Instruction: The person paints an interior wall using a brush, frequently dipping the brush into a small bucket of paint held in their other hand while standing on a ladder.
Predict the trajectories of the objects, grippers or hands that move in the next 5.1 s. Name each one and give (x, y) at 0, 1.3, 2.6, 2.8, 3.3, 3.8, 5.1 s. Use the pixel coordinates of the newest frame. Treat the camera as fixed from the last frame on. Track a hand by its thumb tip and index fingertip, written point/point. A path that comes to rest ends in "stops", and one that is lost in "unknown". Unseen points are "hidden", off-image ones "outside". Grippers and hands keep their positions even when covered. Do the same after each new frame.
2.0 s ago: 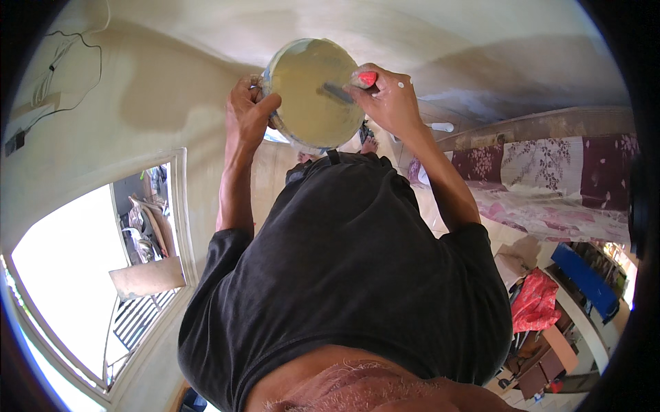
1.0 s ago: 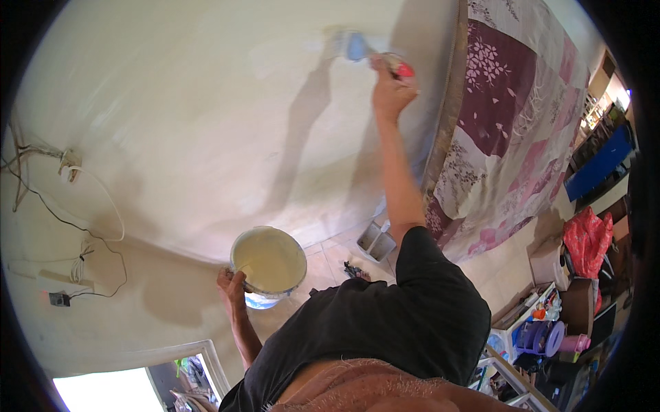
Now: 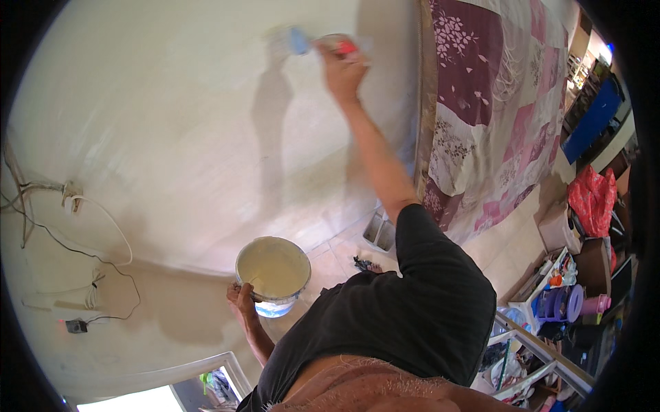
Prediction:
small paint bucket: (272, 273) (280, 275) (282, 276) (281, 273) (284, 270) (282, 254) (283, 253)
blue paintbrush with red-tipped handle: (315, 44) (404, 36) (297, 64) (220, 111) (408, 44) (286, 236) (284, 243)
left hand: (248, 285)/(247, 287) (256, 284)/(255, 285) (258, 285)/(257, 288) (256, 282)/(254, 285) (261, 282)/(259, 287) (262, 263)/(258, 262) (262, 264)/(258, 262)
right hand: (316, 45)/(322, 45) (398, 33)/(405, 37) (295, 73)/(296, 70) (231, 115)/(233, 108) (412, 43)/(418, 45) (284, 231)/(289, 224) (291, 242)/(288, 235)

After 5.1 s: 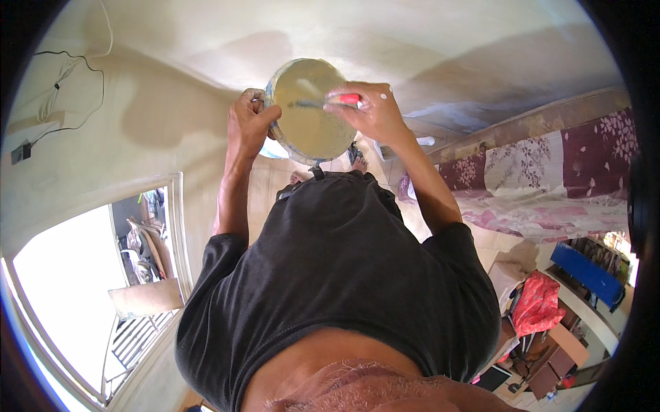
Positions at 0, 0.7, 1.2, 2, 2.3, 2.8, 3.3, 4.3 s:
small paint bucket: (310, 111) (310, 108) (313, 108) (294, 107) (296, 102) (290, 114) (284, 116) (290, 119)
blue paintbrush with red-tipped handle: (323, 103) (349, 117) (366, 90) outside (560, 47) outside (580, 73) (601, 87)
left hand: (277, 109)/(273, 103) (278, 105)/(272, 100) (274, 109)/(268, 107) (258, 102)/(256, 98) (259, 98)/(258, 93) (255, 108)/(252, 106) (249, 114)/(245, 113) (254, 116)/(251, 116)
right hand: (332, 107)/(335, 97) (357, 115)/(363, 106) (368, 88)/(380, 92) outside (562, 55)/(564, 58) outside (580, 74)/(581, 80) (600, 86)/(598, 91)

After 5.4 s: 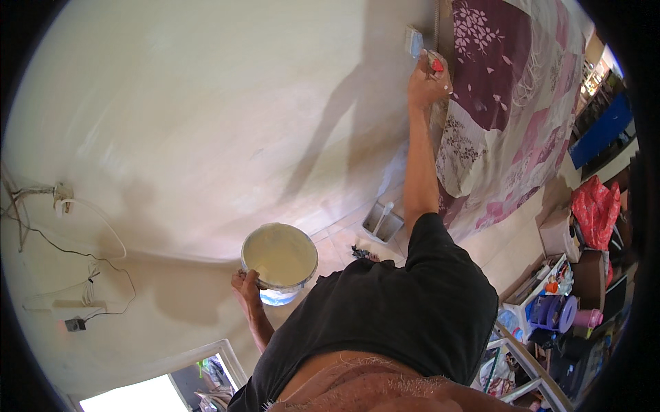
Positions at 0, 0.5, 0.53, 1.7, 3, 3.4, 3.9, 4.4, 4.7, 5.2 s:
small paint bucket: (279, 260) (277, 262) (277, 262) (278, 255) (284, 259) (282, 257) (279, 258) (268, 272) stops
blue paintbrush with red-tipped handle: (424, 51) (221, 130) (217, 127) (250, 172) (281, 237) (296, 253) (299, 164) (277, 120) (355, 74) (321, 91)
left hand: (254, 271)/(252, 273) (252, 273)/(250, 274) (251, 273)/(250, 274) (250, 265)/(248, 267) (258, 269)/(255, 263) (254, 269)/(251, 265) (253, 271)/(251, 269) (244, 282)/(243, 280) stops
right hand: (420, 51)/(426, 55) (229, 134)/(232, 124) (225, 128)/(228, 117) (249, 174)/(252, 166) (288, 243)/(286, 236) (299, 254)/(299, 245) (305, 170)/(308, 161) (291, 120)/(295, 112) (362, 81)/(367, 80) (322, 96)/(328, 93)

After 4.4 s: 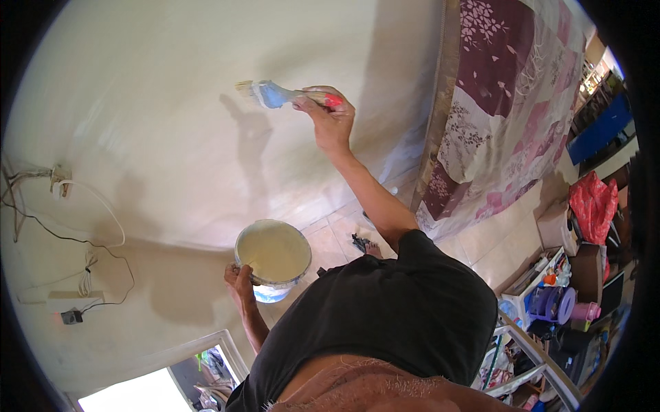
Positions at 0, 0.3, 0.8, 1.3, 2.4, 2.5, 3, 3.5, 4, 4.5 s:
small paint bucket: (272, 256) (274, 252) (276, 255) (275, 256) (280, 255) (282, 256) (277, 264) stops
blue paintbrush with red-tipped handle: (290, 96) (367, 57) (334, 71) (372, 55) (425, 57) (436, 56) (252, 119) (431, 60) (238, 130) (433, 54)
left hand: (248, 266)/(246, 265) (248, 263)/(247, 261) (251, 264)/(250, 265) (251, 266)/(250, 267) (258, 262)/(257, 264) (259, 262)/(258, 264) (255, 272)/(253, 274) (258, 275)/(256, 276) stops
right hand: (304, 97)/(309, 89) (374, 63)/(380, 63) (335, 76)/(341, 73) (375, 59)/(379, 59) (425, 57)/(430, 62) (432, 54)/(437, 60) (264, 123)/(268, 116) (427, 58)/(434, 61) (248, 136)/(249, 128) (431, 57)/(437, 59)

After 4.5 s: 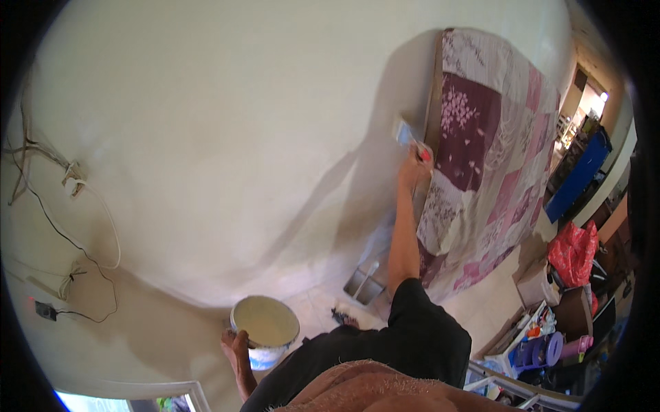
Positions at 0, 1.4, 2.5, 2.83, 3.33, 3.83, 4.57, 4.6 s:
small paint bucket: (264, 328) (268, 304) (273, 303) (274, 302) (274, 298) (275, 296) (261, 310) (261, 311)
blue paintbrush with red-tipped handle: (412, 141) (274, 287) (284, 291) (289, 292) (290, 299) (293, 263) (382, 156) (392, 156)
left hand: (243, 332)/(241, 334) (250, 307)/(244, 306) (247, 310)/(246, 310) (247, 310)/(245, 308) (249, 303)/(247, 299) (248, 301)/(245, 297) (236, 317)/(235, 318) (237, 318)/(235, 318)
right hand: (411, 144)/(416, 145) (271, 284)/(276, 278) (289, 295)/(289, 287) (289, 291)/(293, 283) (293, 298)/(293, 291) (295, 262)/(296, 256) (385, 161)/(390, 162) (391, 159)/(395, 160)

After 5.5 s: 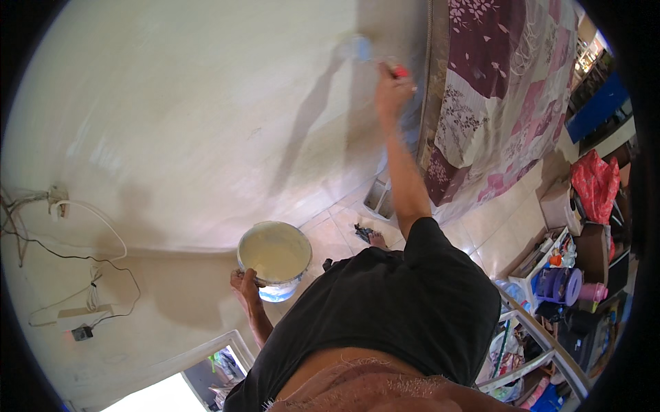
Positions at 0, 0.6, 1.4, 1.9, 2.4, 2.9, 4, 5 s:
blue paintbrush with red-tipped handle: (375, 59) (260, 132) (291, 92) (377, 51) (272, 117) (278, 224) (277, 230) (297, 128)
left hand: (251, 271)/(250, 273) (249, 274)/(247, 275) (253, 277)/(252, 277) (253, 277)/(251, 278) (255, 273)/(254, 277) (253, 261)/(249, 259) (256, 263)/(253, 261) (252, 258)/(250, 255)
right hand: (377, 63)/(381, 67) (272, 134)/(273, 125) (294, 103)/(298, 95) (380, 53)/(383, 55) (284, 116)/(288, 107) (278, 221)/(282, 215) (284, 238)/(282, 230) (304, 129)/(306, 122)

